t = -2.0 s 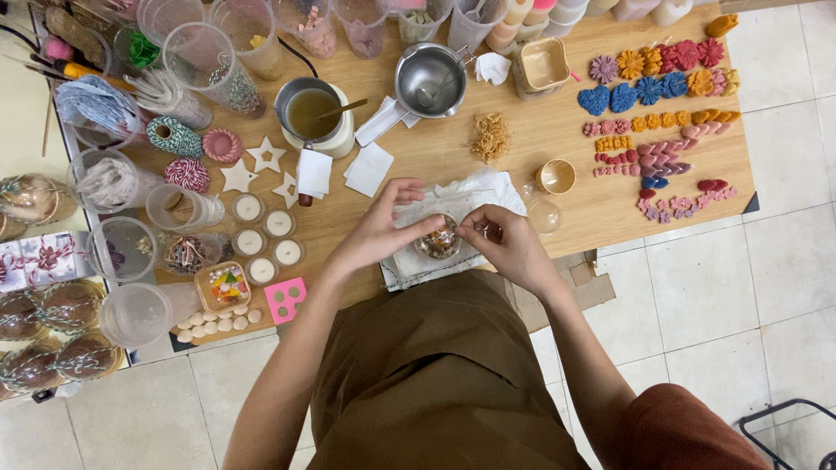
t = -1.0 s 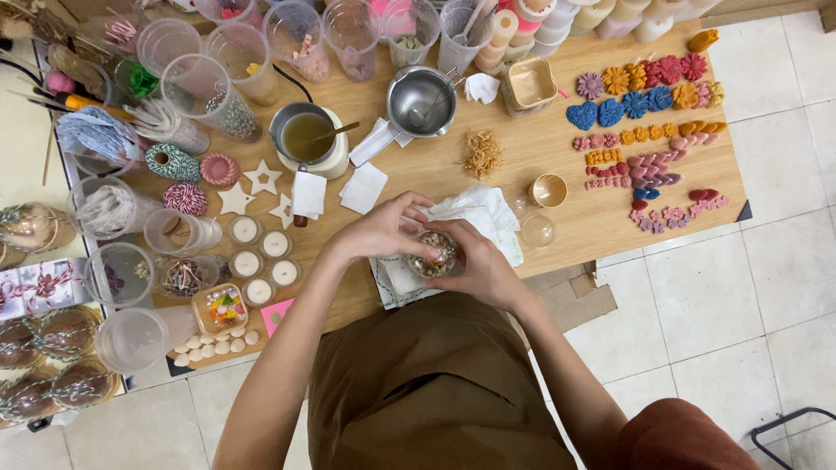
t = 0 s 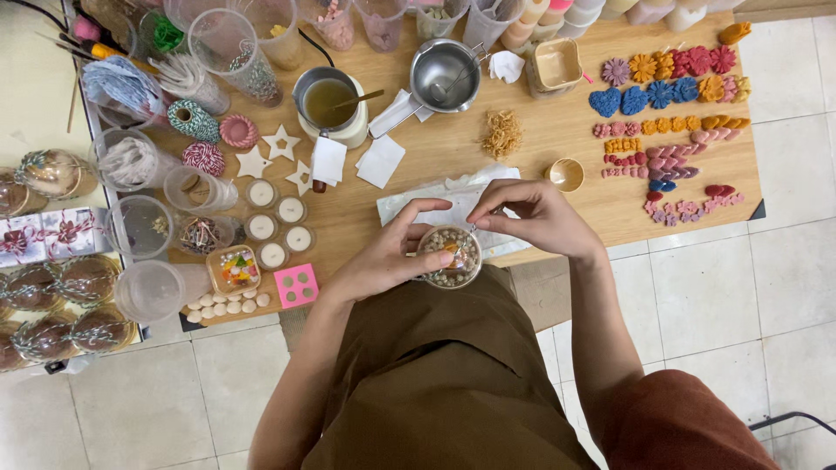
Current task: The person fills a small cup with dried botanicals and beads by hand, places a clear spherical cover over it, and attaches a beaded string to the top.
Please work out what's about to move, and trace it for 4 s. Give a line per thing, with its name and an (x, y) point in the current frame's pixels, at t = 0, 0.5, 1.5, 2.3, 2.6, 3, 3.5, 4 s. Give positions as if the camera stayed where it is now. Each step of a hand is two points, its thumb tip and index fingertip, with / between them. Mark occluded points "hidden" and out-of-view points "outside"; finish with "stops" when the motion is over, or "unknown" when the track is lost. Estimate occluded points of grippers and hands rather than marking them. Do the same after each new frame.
small filled cup with clear dome cover: (449, 257) (430, 238) (382, 202) (367, 188) (379, 197) (384, 217) (385, 224) (397, 226)
green and white twine: (464, 238) (432, 226) (395, 234) (387, 249) (383, 225) (384, 238) (386, 234) (398, 231)
left hand: (449, 258)/(450, 205) (430, 245)/(427, 202) (374, 198)/(374, 182) (362, 188)/(358, 167) (372, 198)/(371, 174) (371, 211)/(382, 197) (373, 219)/(382, 205) (401, 224)/(396, 200)
right hand: (479, 225)/(471, 216) (439, 214)/(432, 205) (409, 250)/(405, 241) (407, 288)/(398, 285) (400, 245)/(394, 196) (413, 243)/(396, 233) (410, 230)/(397, 235) (425, 205)/(413, 230)

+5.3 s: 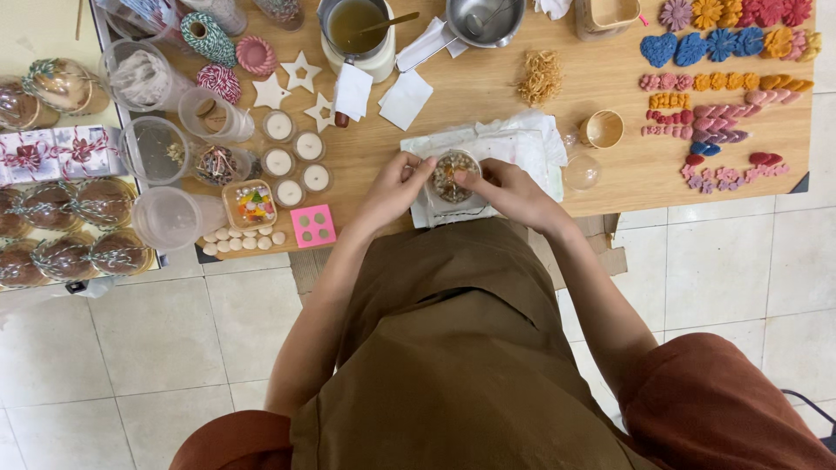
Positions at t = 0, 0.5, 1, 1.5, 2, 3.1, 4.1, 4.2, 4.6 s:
green and white twine: (441, 170) (455, 166) (474, 165) (432, 167) (431, 169) (485, 169) (477, 159) (479, 150) (476, 161)
left hand: (431, 163)/(427, 170) (456, 187)/(438, 157) (456, 189)/(435, 156) (413, 174)/(405, 177) (414, 173)/(402, 178) (409, 162)/(415, 170) (469, 163)/(480, 156) (467, 159)/(468, 145) (466, 170)/(456, 166)
right hand: (457, 177)/(469, 180) (486, 167)/(484, 150) (493, 165)/(490, 152) (461, 210)/(454, 149) (459, 206)/(457, 145) (525, 168)/(522, 157) (488, 154)/(482, 144) (495, 151)/(490, 139) (489, 171)/(491, 144)

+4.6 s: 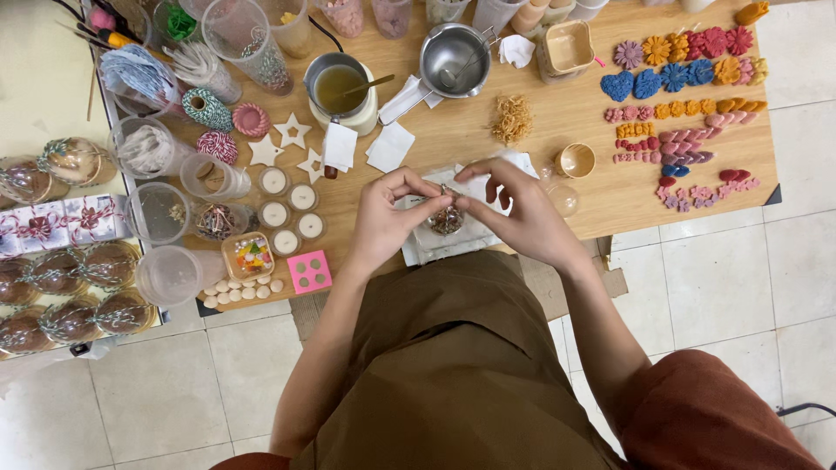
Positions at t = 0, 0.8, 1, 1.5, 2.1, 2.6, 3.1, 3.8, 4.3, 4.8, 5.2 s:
green and white twine: (449, 193) (457, 199) (455, 208) (449, 207) (447, 209) (444, 207) (443, 211) (449, 193) (448, 193) (452, 194) (450, 203)
left hand: (443, 202)/(434, 199) (448, 210)/(441, 210) (433, 228)/(424, 227) (406, 243)/(399, 243) (399, 245)/(393, 247) (416, 244)/(403, 228) (435, 238)/(427, 231) (439, 198)/(445, 193) (441, 197)/(435, 191) (454, 211)/(451, 200) (451, 212)/(450, 206)
right hand: (462, 201)/(461, 177) (466, 203)/(464, 198) (483, 201)/(482, 196) (494, 187)/(494, 183) (496, 190)/(496, 186) (488, 206)/(486, 183) (475, 205)/(466, 185) (463, 194)/(454, 181) (464, 195)/(459, 190) (461, 202)/(455, 193) (457, 201)/(443, 189)

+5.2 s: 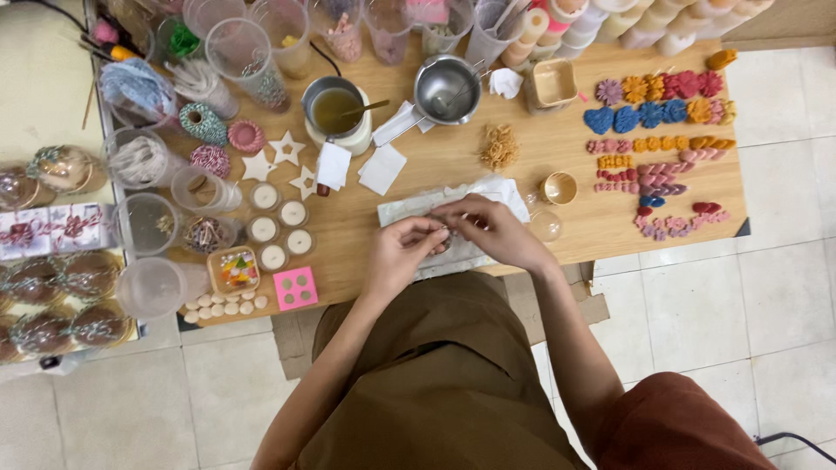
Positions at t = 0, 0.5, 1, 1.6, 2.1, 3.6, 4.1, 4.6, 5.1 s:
small filled cup with clear dome cover: (438, 239) (438, 239) (438, 239) (438, 239) (438, 239) (433, 230) (435, 232) (432, 229) (428, 223)
right hand: (448, 225)/(435, 213) (449, 224)/(446, 224) (454, 229)/(454, 227) (453, 239)/(443, 214) (456, 233)/(453, 222) (437, 255)/(453, 223) (428, 259)/(430, 207) (420, 250)/(433, 206) (420, 256)/(434, 201)

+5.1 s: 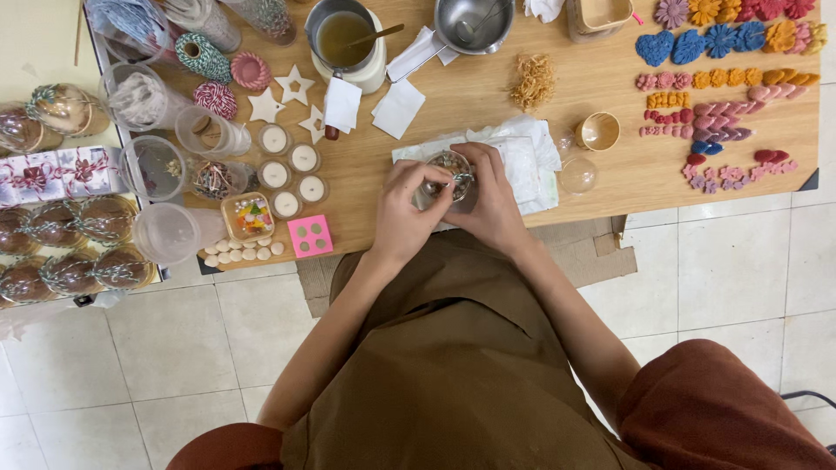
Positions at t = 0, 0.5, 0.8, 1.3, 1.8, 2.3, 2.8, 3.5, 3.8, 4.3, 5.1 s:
left hand: (450, 190)/(445, 182) (447, 181)/(441, 177) (448, 180)/(441, 176) (447, 183)/(439, 177) (447, 184)/(439, 184) (449, 184)/(441, 186) (443, 191)/(440, 190) (447, 219)/(428, 148) (446, 211)/(440, 164) (445, 211)/(438, 174) (456, 204)/(437, 150)
right hand: (439, 209)/(456, 148) (460, 185)/(465, 167) (459, 186)/(467, 169) (457, 185)/(466, 166) (455, 186)/(458, 172) (458, 176)/(455, 167) (473, 167)/(476, 164) (473, 193)/(488, 154) (447, 208)/(469, 163) (448, 208)/(471, 170) (476, 193)/(471, 158)

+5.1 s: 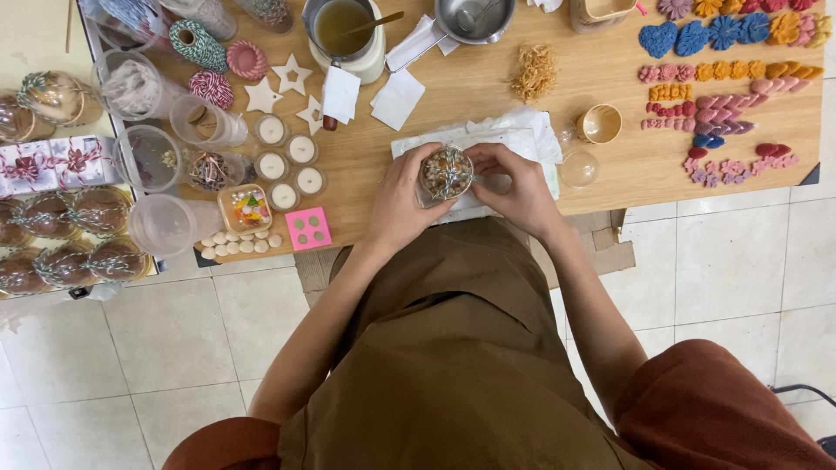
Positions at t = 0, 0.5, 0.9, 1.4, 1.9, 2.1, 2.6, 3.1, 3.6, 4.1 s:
small filled cup with clear dome cover: (447, 174) (446, 172) (444, 171) (445, 171) (447, 172) (444, 173) (442, 178) (364, 213) outside outside
green and white twine: (449, 170) (450, 169) (449, 162) (449, 167) (453, 169) (452, 168) (453, 175) (376, 196) outside outside
left hand: (455, 198)/(435, 143) (453, 203)/(439, 141) (447, 205)/(440, 140) (454, 209)/(437, 135) (453, 201)/(442, 148) (453, 201)/(442, 148) (453, 210)/(434, 148) (397, 234)/(353, 175) (21, 161)/outside (42, 70)/outside
right hand: (474, 187)/(470, 152) (470, 193)/(478, 147) (444, 202)/(440, 177) (459, 210)/(460, 192) (469, 126)/(452, 142) (461, 132)/(458, 145) (489, 135)/(469, 135) (476, 141)/(455, 141) (432, 165)/(414, 163) (451, 147)/(434, 143)

